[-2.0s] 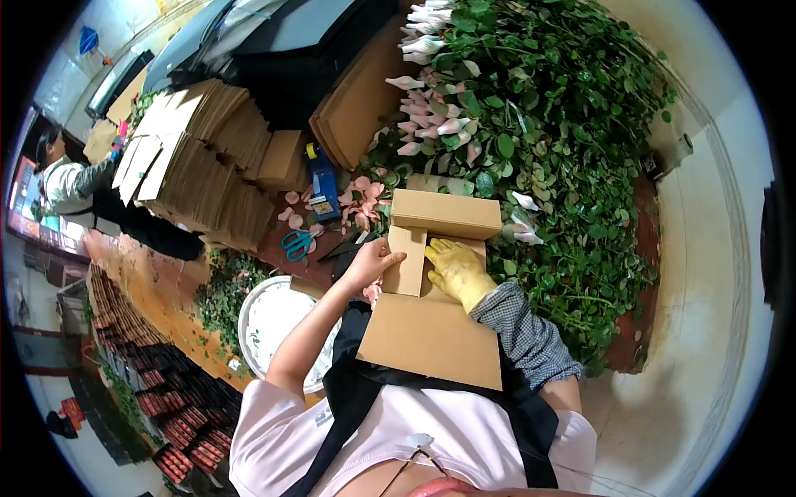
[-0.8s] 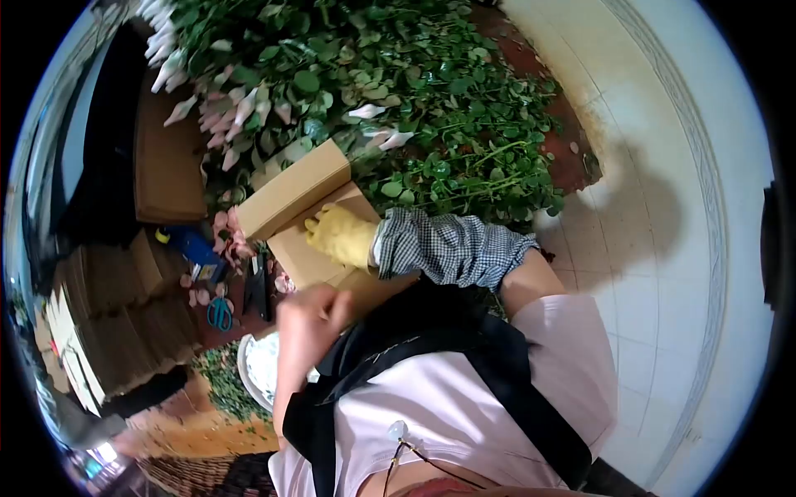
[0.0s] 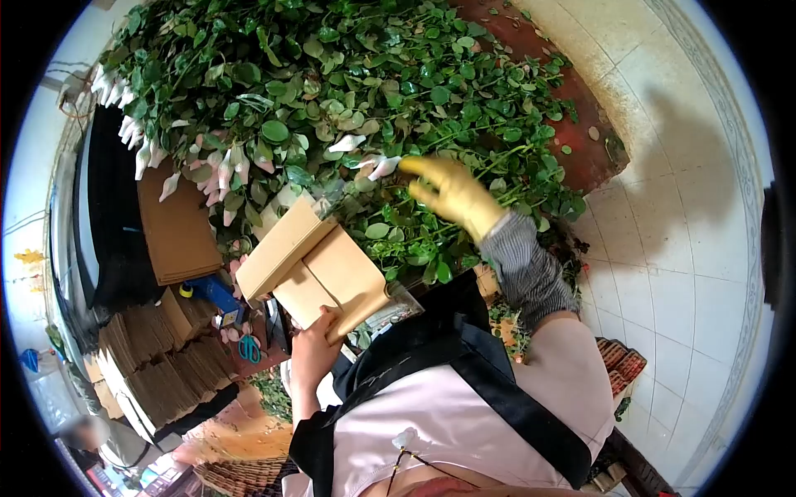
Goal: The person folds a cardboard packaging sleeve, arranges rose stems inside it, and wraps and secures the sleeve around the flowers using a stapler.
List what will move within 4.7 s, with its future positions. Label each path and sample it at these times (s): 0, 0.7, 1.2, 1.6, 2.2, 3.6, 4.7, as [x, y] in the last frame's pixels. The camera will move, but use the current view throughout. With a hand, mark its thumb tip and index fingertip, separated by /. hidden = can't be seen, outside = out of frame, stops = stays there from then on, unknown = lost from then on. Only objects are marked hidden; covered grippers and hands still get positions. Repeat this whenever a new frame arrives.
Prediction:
leafy pink rose stem: [460, 184] [431, 223] [414, 258] [409, 255] [407, 260] hidden hidden
leafy pink rose stem: hidden hidden hidden [442, 135] [439, 119] [408, 237] hidden
left hand: [341, 336]/[336, 317] [343, 333]/[322, 307] [330, 325]/[322, 309] [323, 318]/[319, 309] [321, 324]/[318, 310] [320, 326]/[306, 302] [320, 320]/[312, 302]
right hand: [411, 192]/[403, 164] [474, 186]/[460, 175] [399, 194]/[387, 174] [439, 110]/[434, 106] [428, 115]/[428, 106] [408, 261]/[390, 241] [239, 85]/[246, 89]

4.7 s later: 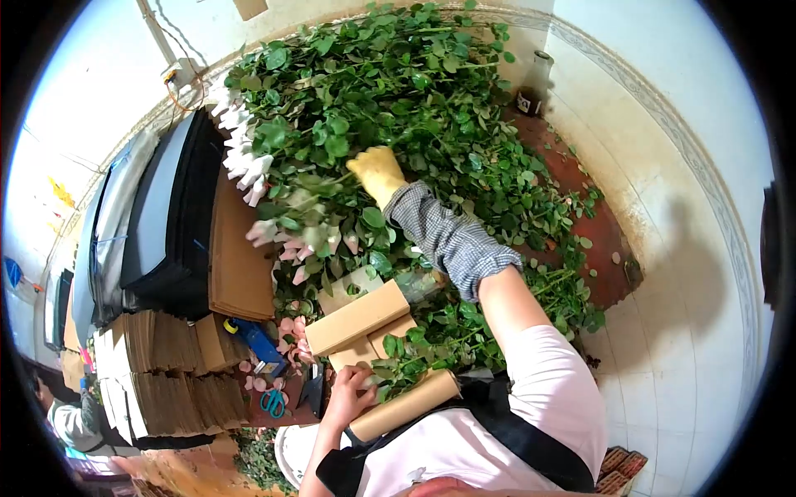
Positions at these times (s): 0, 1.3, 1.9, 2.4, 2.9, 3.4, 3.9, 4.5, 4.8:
leafy pink rose stem: hidden [364, 141] [394, 188] [441, 226] hidden hidden hidden hidden hidden
pair of net-capped roses: hidden hidden hidden hidden [391, 157] [490, 170] [451, 268] [441, 264] [441, 264]
right hand: [357, 166]/[360, 171] [361, 150]/[355, 140] [376, 186]/[375, 183] [450, 230]/[445, 219] [408, 160]/[394, 135] [495, 166]/[486, 156] [466, 279]/[457, 252] [443, 148]/[451, 123] [445, 160]/[450, 152]

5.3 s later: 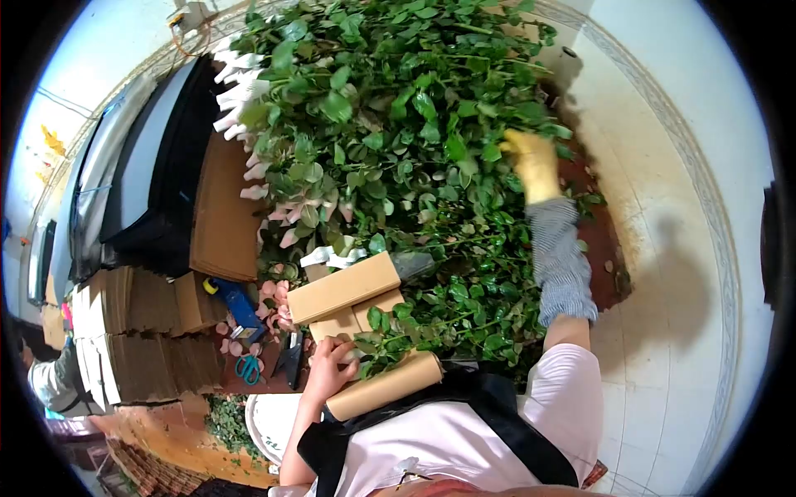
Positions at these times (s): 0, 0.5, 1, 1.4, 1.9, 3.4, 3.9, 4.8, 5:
bunch of net-capped roses: [398, 99] [423, 84] [423, 84] [423, 84] [423, 84] [423, 84] [423, 84] [423, 84] hidden
leafy pink rose stem: hidden hidden [400, 123] [340, 29] hidden hidden hidden hidden hidden
leafy pink rose stem: hidden hidden hidden hidden [322, 114] [434, 150] [421, 297] hidden hidden
leafy pink rose stem: hidden hidden hidden hidden hidden hidden hidden [369, 138] [389, 193]
left hand: [355, 363]/[353, 345] [354, 364]/[352, 345] [354, 362]/[351, 345] [354, 362]/[352, 344] [354, 361]/[353, 343] [354, 360]/[352, 343] [352, 359]/[345, 341] [352, 358]/[338, 329] [352, 357]/[340, 329]
right hand: [509, 149]/[502, 135] [386, 120]/[390, 87] [393, 130]/[391, 111] [358, 37]/[349, 32] [317, 115]/[308, 116] [455, 155]/[451, 156] [440, 300]/[422, 291] [366, 141]/[362, 134] [402, 186]/[382, 180]

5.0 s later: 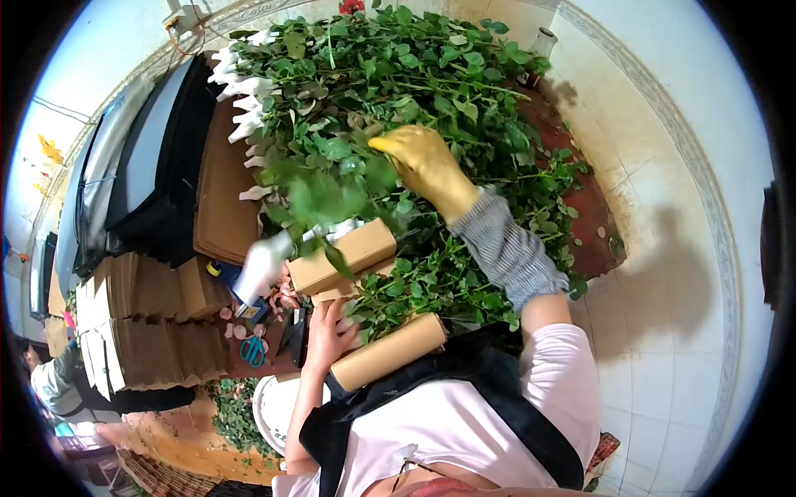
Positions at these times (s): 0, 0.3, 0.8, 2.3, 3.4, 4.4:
leafy pink rose stem: [379, 155] [424, 225] [443, 266] [434, 254] [423, 264] hidden
right hand: [391, 149]/[372, 144] [441, 229]/[430, 226] [453, 275]/[442, 270] [365, 9]/outside [305, 74]/[304, 64] [441, 35]/[451, 27]

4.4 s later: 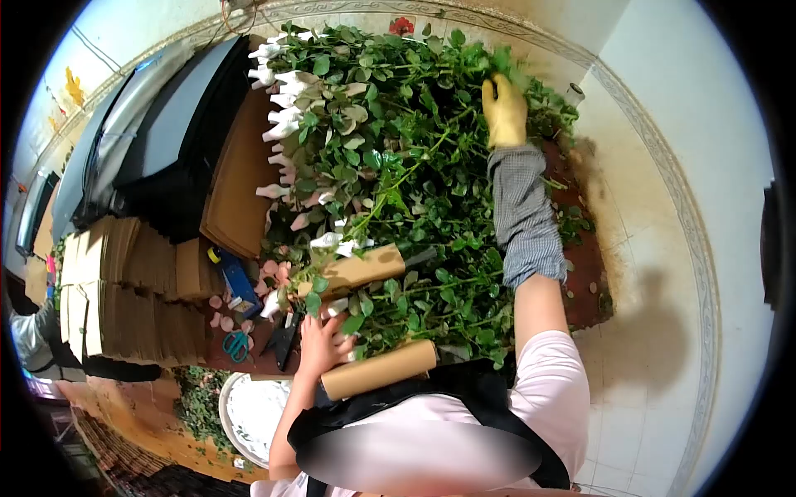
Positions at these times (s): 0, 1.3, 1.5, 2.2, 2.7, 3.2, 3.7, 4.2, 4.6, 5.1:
leafy pink rose stem: hidden hidden hidden hidden hidden hidden [397, 325] [364, 337] stops
leafy pink rose stem: hidden hidden hidden hidden hidden hidden [411, 309] [397, 313] [368, 317] [368, 317]
leafy pink rose stem: [404, 176] [368, 189] [402, 284] [416, 290] [426, 293] [418, 276] stops
white foam bud nets: hidden hidden hidden hidden hidden [319, 364] [280, 336] [267, 343] [323, 326] [263, 337]
left hand: [349, 341]/[340, 316] [350, 337]/[342, 315] [353, 339]/[343, 314] [349, 339]/[339, 316] [348, 335]/[341, 314] [319, 343]/[320, 344] [274, 337]/[279, 344] [270, 335]/[270, 340] [326, 325]/[322, 330] [253, 327]/[258, 331]
right hand: [488, 78]/[497, 72] [405, 190]/[391, 182] [477, 268]/[459, 254] [460, 288]/[451, 277] [449, 294]/[448, 278] [368, 341]/[357, 329] [372, 347]/[378, 339] [368, 340]/[369, 330] [360, 319]/[362, 311] [362, 323]/[366, 317]

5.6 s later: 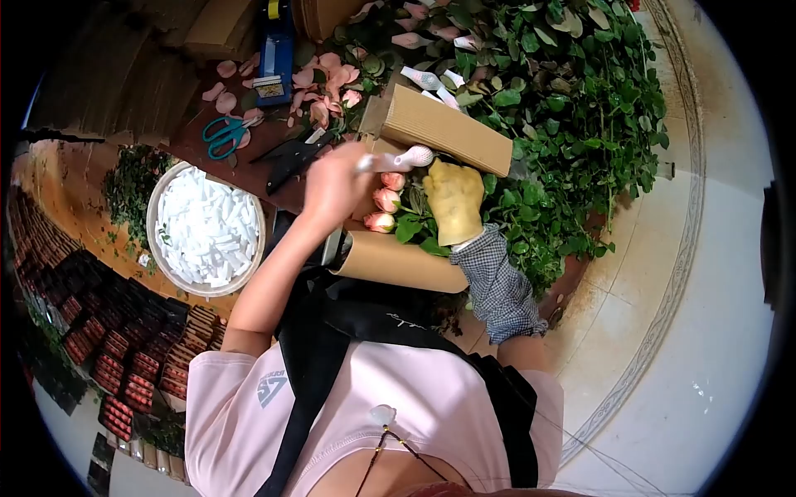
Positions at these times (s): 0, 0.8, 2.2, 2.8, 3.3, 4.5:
leafy pink rose stem: [473, 221] [473, 221] [464, 226] [465, 228] [458, 223] [450, 213]
white foam bud nets: [379, 163] [226, 235] hidden hidden hidden hidden
left hand: [371, 161]/[360, 164] [233, 224]/[221, 228] [357, 189]/[362, 179] [351, 200]/[358, 184] [385, 207]/[378, 198] [367, 217]/[377, 203]
right hand: [424, 172]/[433, 175] [430, 171]/[439, 173] [395, 230]/[405, 206] [404, 234]/[409, 213] [411, 236]/[407, 214] [410, 227]/[402, 206]

